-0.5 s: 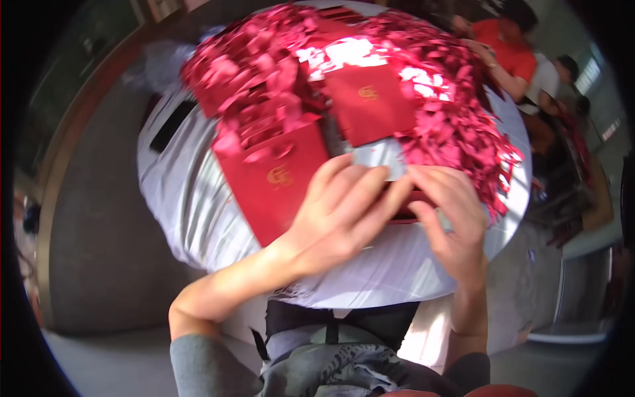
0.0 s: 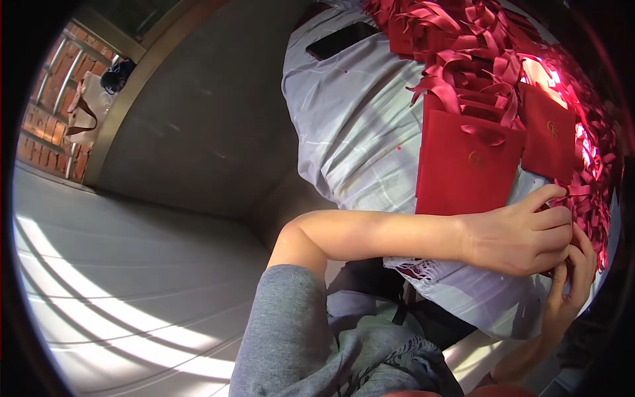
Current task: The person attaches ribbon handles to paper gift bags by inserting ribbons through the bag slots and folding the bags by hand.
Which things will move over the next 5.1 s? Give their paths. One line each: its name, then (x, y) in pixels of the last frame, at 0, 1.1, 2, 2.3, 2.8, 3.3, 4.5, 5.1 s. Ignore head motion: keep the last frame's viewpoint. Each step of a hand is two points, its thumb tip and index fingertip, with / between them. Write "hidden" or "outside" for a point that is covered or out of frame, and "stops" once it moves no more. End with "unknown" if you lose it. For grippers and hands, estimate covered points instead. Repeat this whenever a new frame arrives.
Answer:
red paper gift bag with gold logo: hidden (538, 228) (524, 195) (532, 186) (532, 188) (534, 205) (552, 226) (560, 234)
red satin ribbon: hidden hidden (534, 259) (525, 279) (509, 281) (561, 290) (514, 298) (539, 309)
left hand: (546, 256)/(551, 244) (514, 206)/(529, 202) (502, 166)/(517, 154) (505, 160)/(520, 149) (502, 161)/(522, 152) (507, 171)/(533, 159) (535, 206)/(559, 200) (539, 216)/(564, 215)
right hand: (566, 258)/(568, 247) (608, 231)/(611, 232) (526, 275)/(538, 260) (521, 297)/(535, 280) (542, 281)/(545, 274) (586, 273)/(592, 257) (544, 222)/(552, 233) (546, 226)/(552, 235)

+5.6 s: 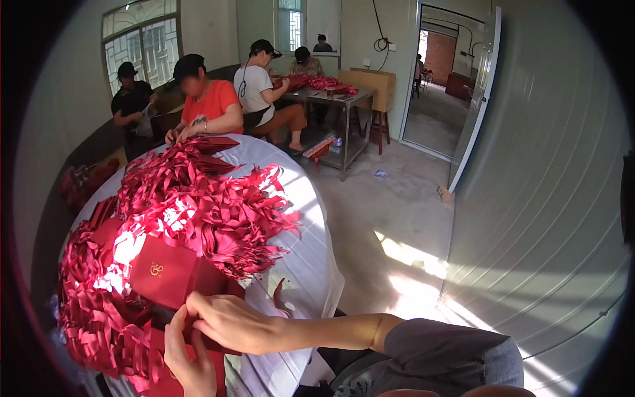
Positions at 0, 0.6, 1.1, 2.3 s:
red paper gift bag with gold logo: (213, 310) (216, 325) (215, 315) (207, 305)
red satin ribbon: (280, 306) (247, 346) (238, 331) (199, 321)
left hand: (195, 335)/(184, 311) (194, 336)/(180, 326) (201, 334)/(194, 320) (187, 331)/(183, 313)
right hand: (201, 325)/(194, 309) (197, 318)/(206, 310) (174, 305)/(181, 303) (214, 327)/(216, 317)

